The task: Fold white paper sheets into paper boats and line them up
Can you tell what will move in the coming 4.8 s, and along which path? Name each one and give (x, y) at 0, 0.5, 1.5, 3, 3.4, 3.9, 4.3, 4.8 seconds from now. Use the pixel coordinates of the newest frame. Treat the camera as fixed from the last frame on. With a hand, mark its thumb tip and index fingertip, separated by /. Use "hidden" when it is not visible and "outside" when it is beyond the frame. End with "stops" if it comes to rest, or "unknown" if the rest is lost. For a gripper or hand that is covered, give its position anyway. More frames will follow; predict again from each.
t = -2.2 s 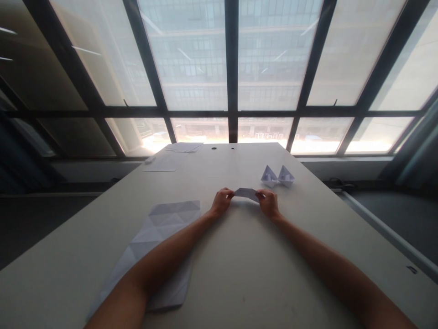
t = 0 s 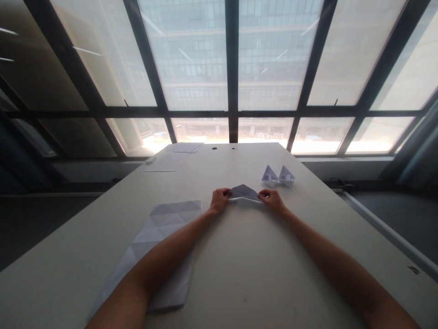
small folded white paper: (244, 192) (244, 192) (242, 190) (245, 190) (245, 198) (249, 201) (245, 208) (245, 210)
left hand: (232, 193)/(234, 191) (233, 193)/(234, 192) (231, 193)/(232, 191) (232, 191)/(235, 190) (235, 197)/(237, 200) (239, 205)/(249, 201) (242, 208)/(246, 204) (244, 209)/(251, 202)
right hand: (259, 196)/(258, 196) (258, 195)/(257, 199) (258, 201)/(254, 196) (262, 190)/(260, 195) (261, 195)/(261, 201) (260, 199)/(259, 201) (252, 203)/(250, 206) (251, 203)/(251, 195)

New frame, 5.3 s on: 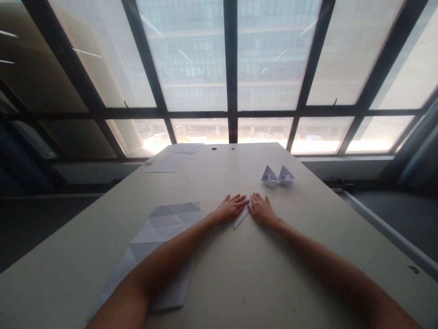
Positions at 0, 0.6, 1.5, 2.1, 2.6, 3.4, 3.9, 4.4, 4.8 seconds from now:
small folded white paper: (245, 210) (245, 207) (248, 203) (244, 196) (244, 195) (243, 196) (243, 197) stops
left hand: (243, 208)/(249, 200) (243, 207)/(249, 201) (246, 218)/(252, 205) (240, 204)/(237, 193) (239, 202)/(233, 191) (239, 202)/(238, 193) (239, 201)/(239, 195) stops

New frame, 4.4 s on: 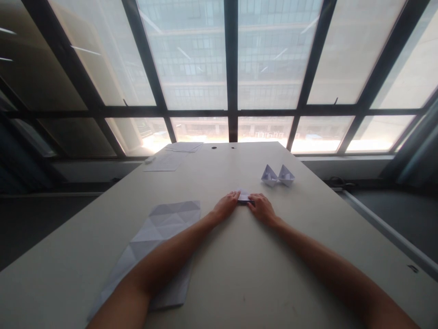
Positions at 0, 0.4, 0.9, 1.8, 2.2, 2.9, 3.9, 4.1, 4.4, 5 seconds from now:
left hand: (235, 200)/(241, 193) (237, 199)/(241, 196) (237, 195)/(239, 195) (229, 193)/(230, 185) (231, 196)/(237, 193) (240, 204)/(246, 195) (234, 200)/(237, 192) (238, 203)/(242, 193) (244, 208)/(244, 195) (243, 203)/(240, 192)
right hand: (249, 203)/(247, 198) (252, 202)/(249, 198) (255, 199)/(251, 189) (247, 204)/(241, 192) (251, 204)/(240, 197) (244, 209)/(239, 198) (253, 202)/(252, 194) (252, 201)/(252, 194) (258, 198)/(254, 194) (244, 206)/(245, 196)

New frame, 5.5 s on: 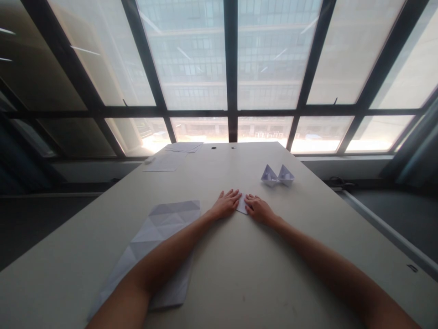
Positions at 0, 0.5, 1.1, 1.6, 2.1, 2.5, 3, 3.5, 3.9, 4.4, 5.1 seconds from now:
left hand: (238, 202)/(242, 194) (239, 202)/(244, 194) (237, 198)/(242, 197) (246, 215)/(251, 199) (245, 208)/(249, 205) (241, 204)/(247, 203) (240, 200)/(244, 200) (237, 195)/(241, 193) (236, 196)/(236, 192) (237, 198)/(242, 196) (244, 209)/(248, 196)
right hand: (246, 207)/(242, 200) (244, 207)/(243, 196) (245, 206)/(244, 198) (248, 204)/(247, 201) (250, 202)/(249, 199) (251, 201)/(249, 202) (251, 198)/(249, 202) (254, 198)/(249, 197) (255, 198)/(253, 194) (254, 200)/(251, 200) (243, 209)/(242, 197)

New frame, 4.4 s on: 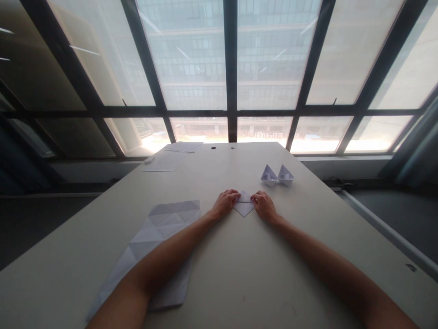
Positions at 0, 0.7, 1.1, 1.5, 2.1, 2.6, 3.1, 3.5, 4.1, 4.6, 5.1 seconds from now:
left hand: (236, 198)/(242, 196) (244, 209)/(247, 196) (241, 207)/(245, 197) (240, 201)/(243, 200) (243, 205)/(243, 194) (236, 201)/(239, 192) (239, 200)/(243, 197) (242, 205)/(242, 194) (244, 211)/(241, 193) stops
right hand: (254, 200)/(251, 200) (242, 209)/(242, 197) (249, 206)/(253, 195) (247, 206)/(246, 195) (243, 207)/(243, 197) (245, 206)/(247, 196) (241, 210)/(239, 199) (242, 207)/(242, 197) (246, 209)/(243, 196) stops

